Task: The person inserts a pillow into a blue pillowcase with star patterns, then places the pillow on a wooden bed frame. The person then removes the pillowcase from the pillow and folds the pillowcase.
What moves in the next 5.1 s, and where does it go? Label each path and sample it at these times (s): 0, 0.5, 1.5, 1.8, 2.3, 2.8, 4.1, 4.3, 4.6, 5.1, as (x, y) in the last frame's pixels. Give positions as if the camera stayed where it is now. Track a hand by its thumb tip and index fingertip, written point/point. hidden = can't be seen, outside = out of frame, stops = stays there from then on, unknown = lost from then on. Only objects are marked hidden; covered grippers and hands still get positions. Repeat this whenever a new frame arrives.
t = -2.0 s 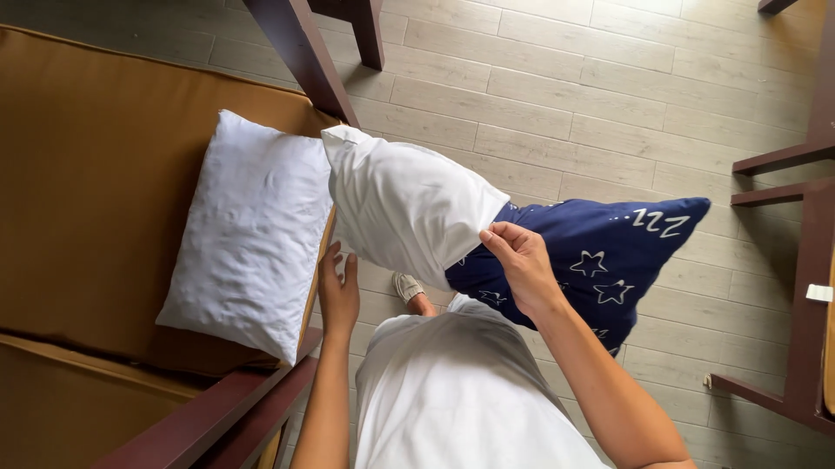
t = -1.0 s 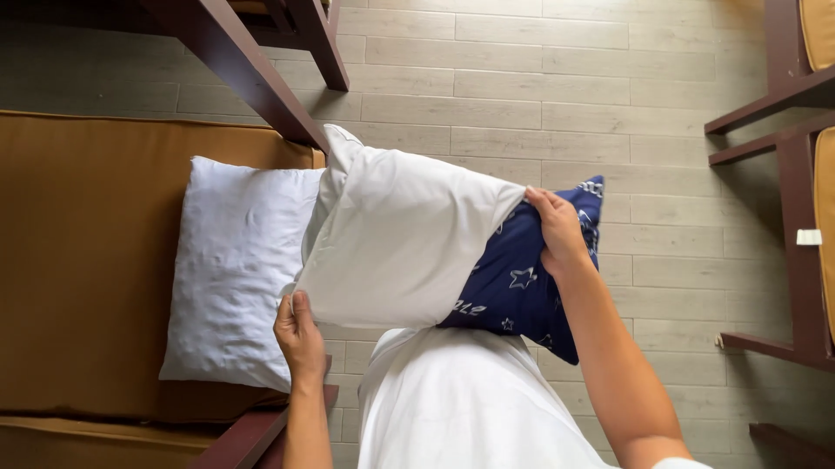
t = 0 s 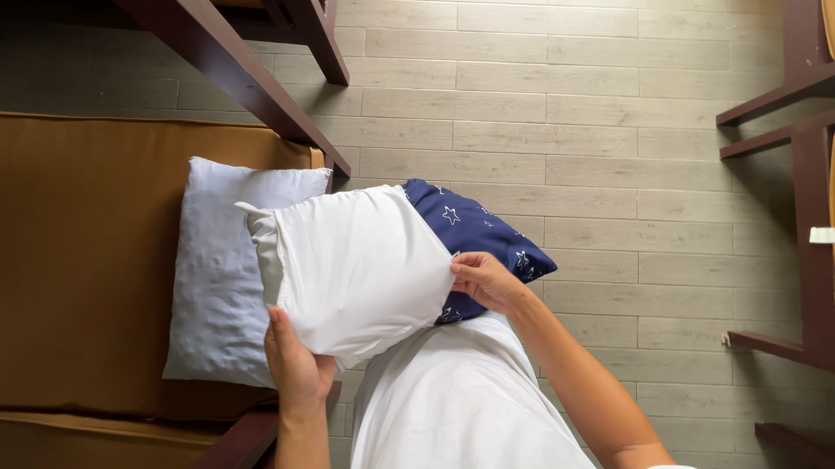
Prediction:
navy star-patterned pillow: (457, 234) (472, 191) (485, 132) (469, 141) (553, 67) (540, 132) (547, 100) (557, 84) (564, 127) (571, 122)
white pillowcase: (352, 271) (391, 237) (417, 193) (410, 219) (414, 180) (427, 177) (422, 184) (422, 205) (398, 235) (394, 175)
left hand: (271, 310)/(302, 282) (389, 295)/(386, 290) (416, 201)/(421, 208) (426, 194)/(408, 190) (396, 257)/(405, 261) (438, 276)/(434, 289) (403, 221)/(353, 210) (369, 262)/(345, 251) (312, 279)/(285, 277) (396, 239)/(335, 220)
right hand: (453, 262)/(452, 263) (471, 211)/(475, 206) (487, 171)/(466, 161) (472, 186)/(454, 184) (467, 87)/(447, 75) (460, 81)/(447, 93) (476, 141)/(460, 124) (486, 117)/(470, 103) (501, 147)/(477, 136) (494, 98)/(478, 108)

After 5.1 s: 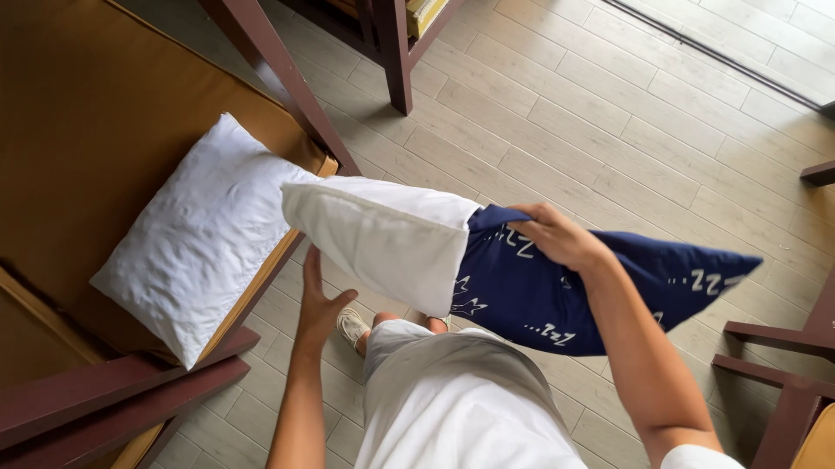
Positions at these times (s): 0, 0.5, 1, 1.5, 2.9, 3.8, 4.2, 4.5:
navy star-patterned pillow: (568, 289) (548, 249) (422, 234) (469, 231) (468, 271) outside (250, 440) (393, 359)
white pillowcase: (385, 238) (397, 247) (333, 282) (366, 293) (305, 335) outside outside outside
left hand: (357, 291)/(319, 242) (357, 270)/(362, 266) (285, 266)/(290, 266) (337, 309)/(339, 308) (257, 390)/(253, 355) outside outside outside
right hand: (512, 224)/(495, 222) (505, 171)/(499, 173) (450, 296)/(427, 248) (449, 243)/(429, 221) (423, 232)/(417, 237) (350, 456)/(311, 383) (322, 395)/(305, 395) (307, 346)/(311, 347)

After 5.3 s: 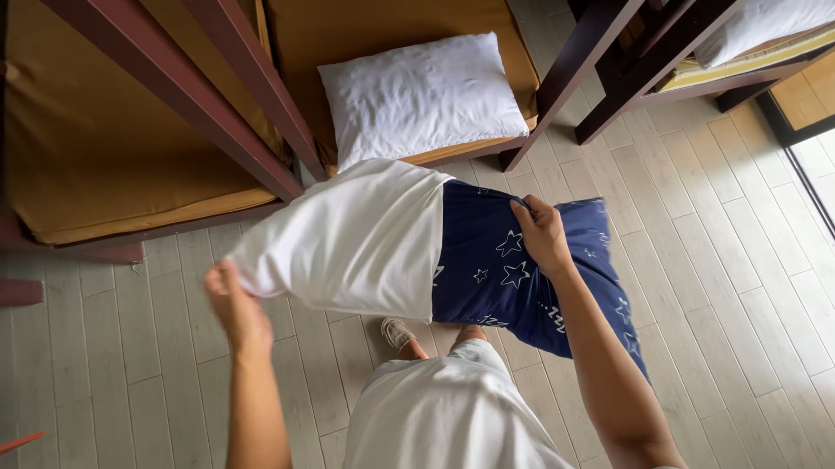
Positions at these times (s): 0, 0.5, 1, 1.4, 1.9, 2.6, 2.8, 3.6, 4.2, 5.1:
navy star-patterned pillow: (522, 271) (527, 278) (462, 294) (455, 308) (499, 312) (512, 315) (506, 311) (504, 309) (492, 302) (541, 180)
white pillowcase: (355, 241) (396, 230) (349, 263) (354, 251) (368, 253) (371, 261) (309, 265) (366, 270) (315, 263) (258, 313)
left hand: (227, 264)/(231, 262) (346, 265)/(360, 271) (355, 242)/(371, 244) (273, 245)/(264, 238) (289, 249)/(299, 240) (263, 252)/(273, 257) (147, 233)/(174, 222) (321, 265)/(318, 251) (260, 242)/(260, 229) (229, 319)/(222, 309)
right hand: (514, 202)/(516, 219) (496, 210)/(487, 222) (423, 328)/(438, 276) (432, 300)/(424, 271) (456, 286)/(444, 256) (462, 297)/(451, 269) (459, 304)/(452, 272) (469, 302)/(457, 268) (464, 305)/(463, 270) (605, 183)/(593, 174)

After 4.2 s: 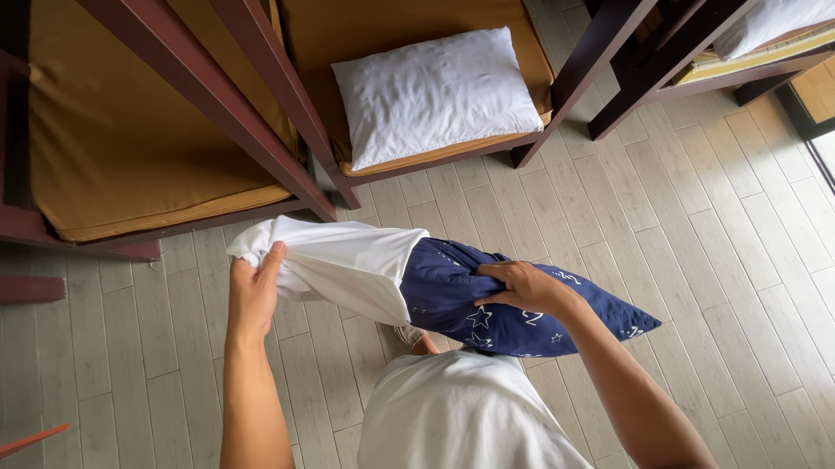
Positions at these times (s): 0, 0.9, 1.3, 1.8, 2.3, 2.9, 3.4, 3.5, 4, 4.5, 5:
navy star-patterned pillow: (511, 304) (559, 178) (478, 73) (598, 342) stops
white pillowcase: (333, 264) (275, 313) (323, 322) (339, 298) (396, 304) outside outside outside outside outside outside
left hand: (279, 244)/(279, 231) (248, 319)/(241, 310) (268, 345)/(265, 339) (331, 328)/(319, 326) (433, 327)/(420, 323) outside outside outside outside outside outside
right hand: (480, 306)/(479, 271) (623, 182)/(610, 173) (535, 106)/(509, 92) (414, 199)/(404, 201) (424, 300)/(401, 296) outside outside outside outside outside outside

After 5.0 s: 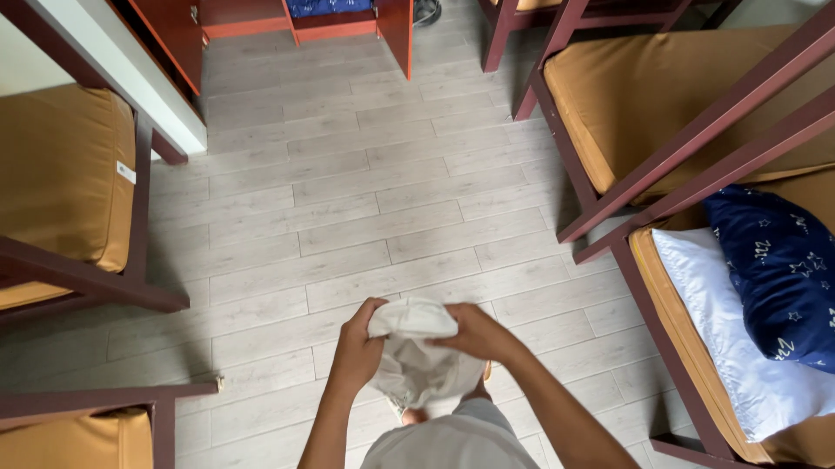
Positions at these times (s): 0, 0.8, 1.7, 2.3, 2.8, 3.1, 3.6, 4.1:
white pillowcase: (420, 349) (430, 368) (422, 371) (431, 360) (449, 332) (458, 346) (448, 332) (431, 338)
left hand: (386, 332)/(391, 305) (420, 360)/(428, 331) (404, 375)/(427, 338) (408, 353)/(423, 332) (381, 325)/(375, 313) (382, 325)/(383, 310) (352, 316)/(345, 308) (280, 316)/(301, 306)
right hand: (434, 342)/(426, 317) (441, 323)/(434, 292) (444, 370)/(437, 314) (479, 331)/(453, 313) (553, 311)/(534, 309) (536, 311)/(521, 314) (584, 299)/(574, 302) (608, 312)/(601, 325)

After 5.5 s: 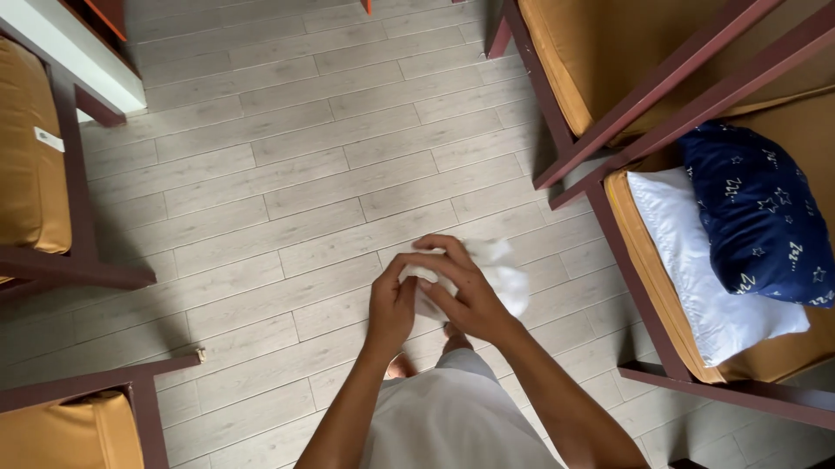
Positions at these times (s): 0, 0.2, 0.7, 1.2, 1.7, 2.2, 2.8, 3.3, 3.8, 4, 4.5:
white pillowcase: (476, 280) (347, 288) (365, 289) (330, 294) (404, 277) (454, 271) (478, 251) (477, 259) (417, 254) (417, 238) (432, 233)
left hand: (419, 277)/(424, 260) (402, 260)/(411, 257) (323, 277)/(343, 287) (118, 324)/(157, 310) (261, 296)/(233, 285) (443, 292)/(434, 262) (404, 307)/(400, 286) (389, 337)/(385, 327) (280, 299)/(281, 300) (244, 291)/(240, 295) (428, 254)/(398, 225)
right hand: (429, 290)/(410, 261) (427, 290)/(424, 264) (407, 275)/(398, 267) (502, 233)/(482, 240) (523, 222)/(489, 223) (455, 280)/(439, 252) (598, 226)/(580, 178) (554, 198)/(544, 166) (565, 178)/(552, 175) (574, 169)/(564, 166) (481, 214)/(467, 200)

